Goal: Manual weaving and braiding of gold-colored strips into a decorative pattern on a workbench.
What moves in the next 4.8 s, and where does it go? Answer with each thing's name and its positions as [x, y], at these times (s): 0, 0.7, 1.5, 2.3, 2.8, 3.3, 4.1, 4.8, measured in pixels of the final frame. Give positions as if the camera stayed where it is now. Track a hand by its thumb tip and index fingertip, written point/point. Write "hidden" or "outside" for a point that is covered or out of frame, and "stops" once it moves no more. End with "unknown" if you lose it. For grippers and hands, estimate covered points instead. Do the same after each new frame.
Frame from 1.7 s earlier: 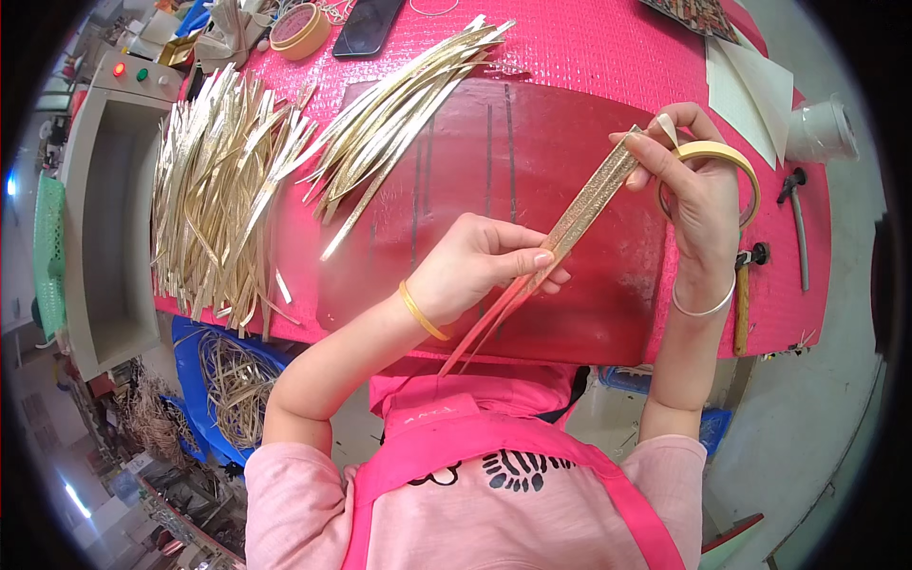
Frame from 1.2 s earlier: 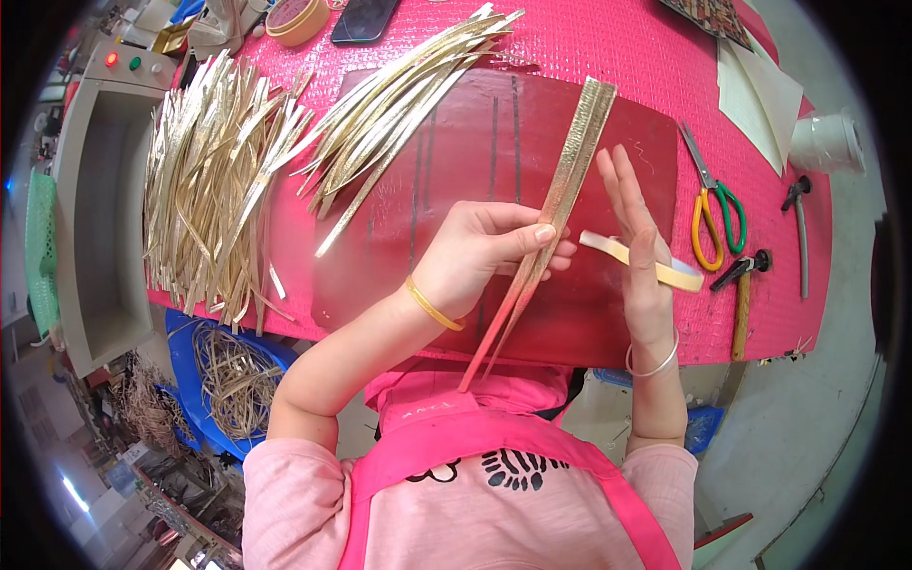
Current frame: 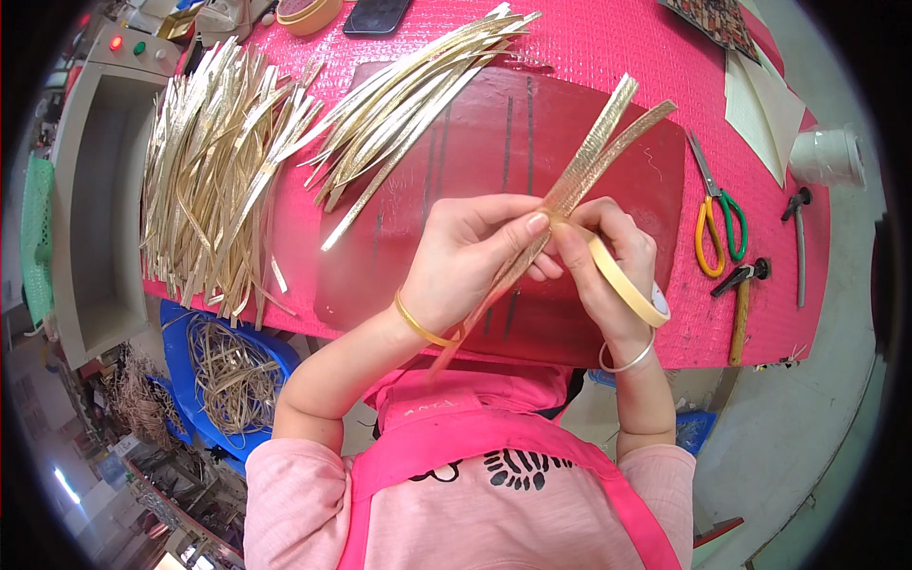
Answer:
yellow masking tape roll: [627, 281] [626, 295] [623, 250] [644, 139] [713, 235] [717, 240] [721, 209] [733, 203]
small bunch of gold strips: [549, 217] [556, 244] [409, 233] hidden hidden hidden hidden hidden
small bunch of gold strips: hidden hidden hidden [530, 81] [574, 229] [566, 247] [544, 244] [561, 235]
left hand: [542, 222]/[558, 214] [540, 228]/[560, 227] [397, 242]/[394, 242] [504, 47]/[488, 44] [501, 90]/[496, 78] [605, 212]/[604, 196] [612, 179]/[618, 174] [599, 196]/[608, 186]
right hand: [562, 228]/[572, 237] [562, 248]/[576, 232] [545, 297]/[555, 297] [582, 95]/[590, 97] [657, 192]/[681, 189] [629, 187]/[659, 173] [633, 154]/[657, 140] [653, 146]/[678, 129]

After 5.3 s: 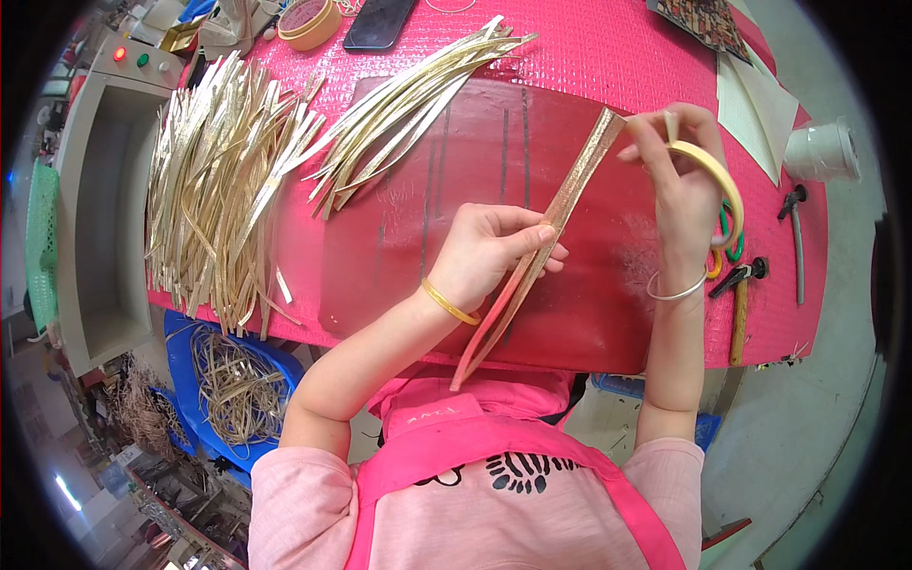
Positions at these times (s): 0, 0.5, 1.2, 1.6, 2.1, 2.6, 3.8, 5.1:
yellow masking tape roll: [708, 188] [632, 263] [621, 264] [619, 282] [614, 299] [613, 267] [646, 177] [698, 177]
small bunch of gold strips: hidden hidden hidden hidden hidden hidden [496, 139] [559, 232]
left hand: [552, 228]/[557, 231] [555, 229]/[565, 232] [533, 231]/[544, 225] [520, 221]/[540, 200] [521, 226]/[541, 215] [529, 231]/[536, 223] [511, 111]/[512, 115] [587, 193]/[608, 227]
right hand: [641, 121]/[651, 120] [613, 218]/[601, 154] [542, 224]/[549, 236] [553, 237]/[556, 243] [559, 254]/[574, 230] [548, 231]/[549, 230] [609, 134]/[615, 128] [625, 136]/[655, 136]

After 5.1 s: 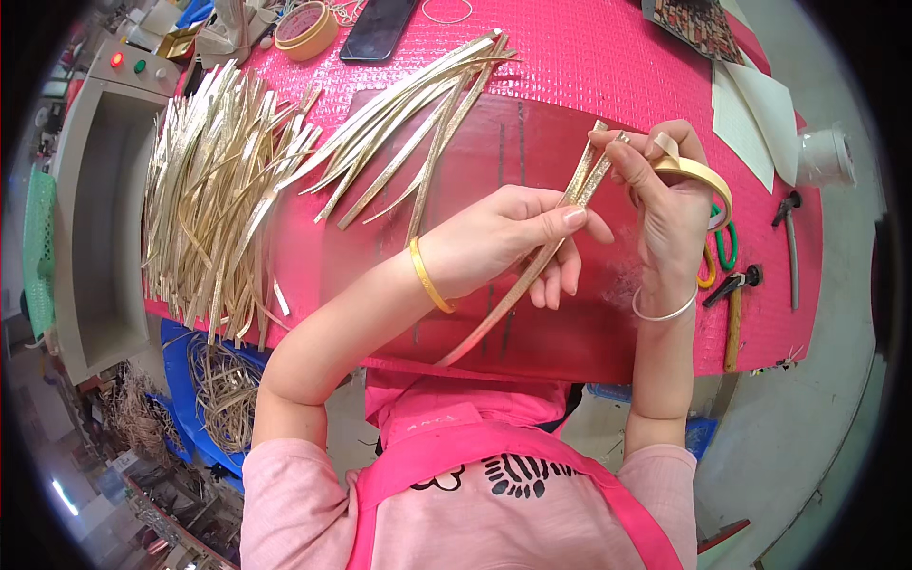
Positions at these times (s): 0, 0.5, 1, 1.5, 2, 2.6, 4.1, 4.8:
yellow masking tape roll: [690, 187] [707, 217] [726, 239] [729, 241] [737, 223] [663, 275] [639, 278] [630, 276]
small bunch of gold strips: [551, 242] [576, 258] [592, 284] [595, 285] [593, 290] [588, 243] [576, 235] [567, 233]
left hand: [579, 204]/[601, 236] [602, 230]/[622, 250] [610, 265]/[633, 279] [610, 271]/[633, 284] [593, 296]/[594, 291] [587, 241]/[596, 239] [571, 233]/[570, 195] [560, 241]/[569, 223]
right hand: [617, 147]/[647, 146] [652, 177]/[678, 170] [669, 200]/[694, 185] [669, 208]/[695, 188] [691, 178]/[714, 172] [675, 242]/[650, 160] [584, 242]/[590, 219] [573, 231]/[591, 214]

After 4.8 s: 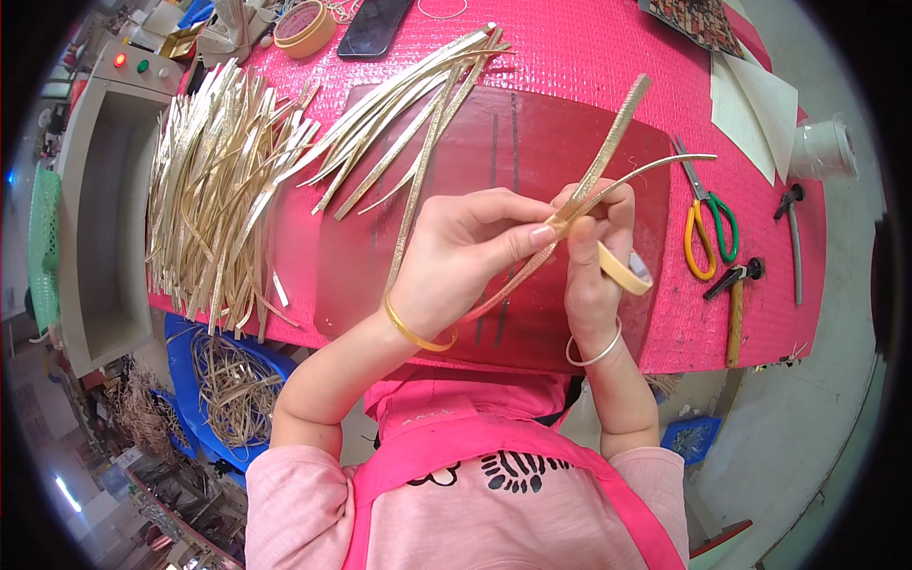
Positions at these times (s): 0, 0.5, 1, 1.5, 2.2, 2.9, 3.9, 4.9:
yellow masking tape roll: [624, 268] [614, 240] [555, 78] [607, 217] [694, 190] [625, 253] [602, 269] [593, 264]
small bunch of gold strips: [559, 225] [307, 214] [296, 204] [288, 196] stops
small bunch of gold strips: [415, 192] [415, 192] [426, 208] [489, 225] [542, 238] [540, 233] [526, 215] [537, 217]
left hand: [550, 232]/[559, 215] [299, 211]/[313, 206] [459, 83]/[444, 84] [528, 131]/[538, 138] [544, 230]/[557, 221] [530, 217]/[546, 220] [519, 219]/[535, 213] [523, 219]/[533, 208]
right hand: [564, 223]/[583, 206] [545, 265]/[563, 271] [486, 74]/[506, 74] [524, 209]/[551, 208] [617, 140]/[649, 145] [618, 222]/[630, 134] [529, 216]/[548, 223] [536, 220]/[561, 198]

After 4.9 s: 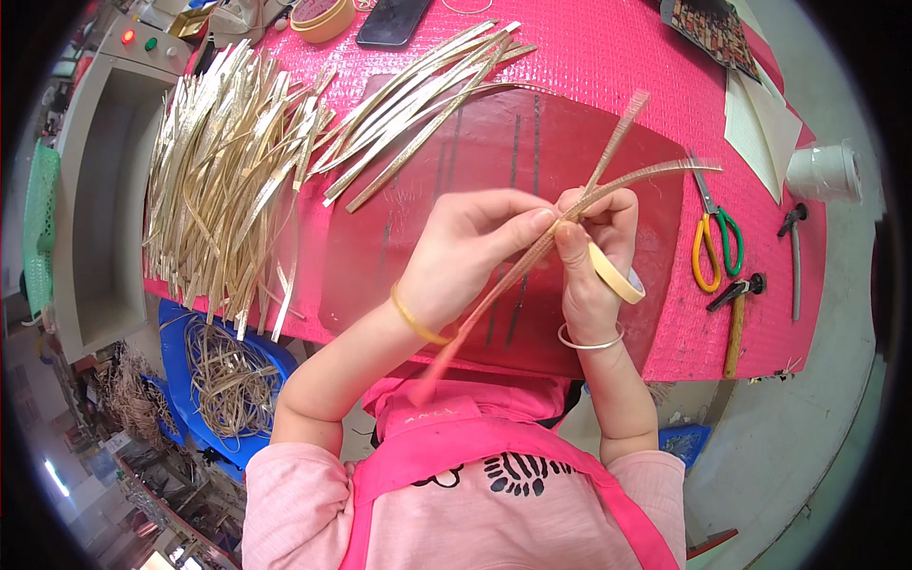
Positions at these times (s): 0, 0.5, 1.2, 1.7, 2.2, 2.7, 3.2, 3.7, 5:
yellow masking tape roll: [616, 274] [613, 253] [634, 167] [675, 204] [702, 240] [718, 240] [722, 239] [653, 296] [646, 283]
small bunch of gold strips: [561, 222] [494, 248] hidden hidden hidden hidden hidden hidden hidden
small bunch of gold strips: hidden hidden [518, 115] [577, 222] [588, 255] [586, 276] [578, 272] [588, 256] [600, 254]
left hand: [551, 225]/[559, 213] [485, 254]/[488, 252] [491, 61]/[480, 60] [600, 181]/[612, 186] [594, 246]/[606, 246] [580, 274]/[589, 260] [575, 277]/[579, 274] [593, 255]/[594, 254] [586, 250]/[608, 223]
right hand: [563, 226]/[587, 206] [520, 265]/[525, 263] [579, 114]/[585, 115] [631, 155]/[669, 144] [643, 191]/[681, 177] [663, 177]/[699, 170] [671, 171]/[706, 171] [666, 279]/[661, 179] [600, 249]/[594, 232]

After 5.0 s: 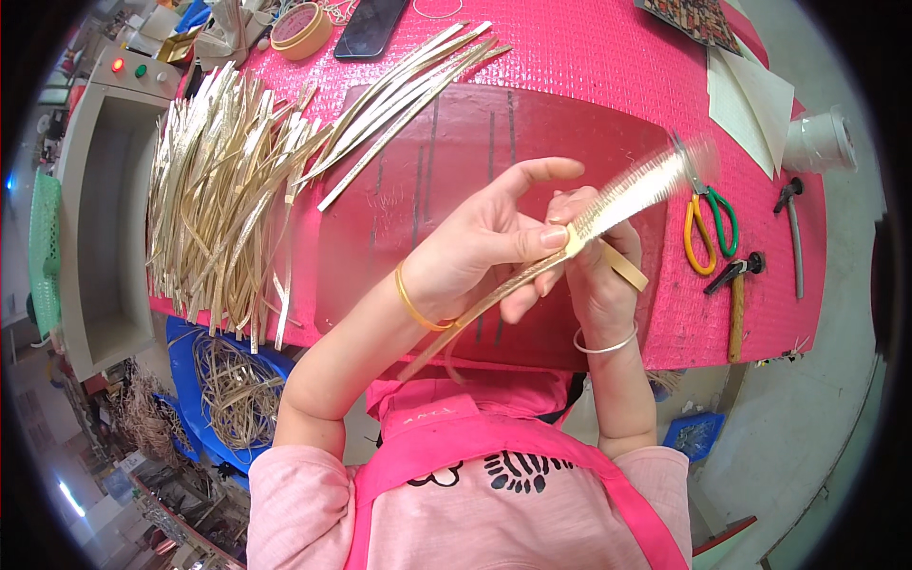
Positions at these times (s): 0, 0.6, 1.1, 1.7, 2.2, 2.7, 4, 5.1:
yellow masking tape roll: [623, 265] [622, 264] [623, 253] [606, 246] [622, 265] [673, 209] [628, 298] [586, 249]
small bunch of gold strips: [571, 239] [560, 219] [540, 225] [263, 217] hidden hidden hidden hidden
small bunch of gold strips: hidden hidden hidden hidden [388, 108] [544, 244] [532, 238] [532, 234]
left hand: [551, 235]/[578, 208] [548, 217]/[561, 215] [542, 228]/[542, 215] [256, 211]/[263, 204] [484, 53]/[470, 58] [576, 205]/[582, 215] [536, 229]/[545, 232] [508, 224]/[535, 194]
right hand: [572, 235]/[566, 219] [560, 222]/[586, 209] [559, 220]/[558, 224] [544, 289]/[567, 296] [551, 262]/[565, 269] [599, 175]/[632, 172] [567, 237]/[579, 246] [535, 224]/[534, 209]

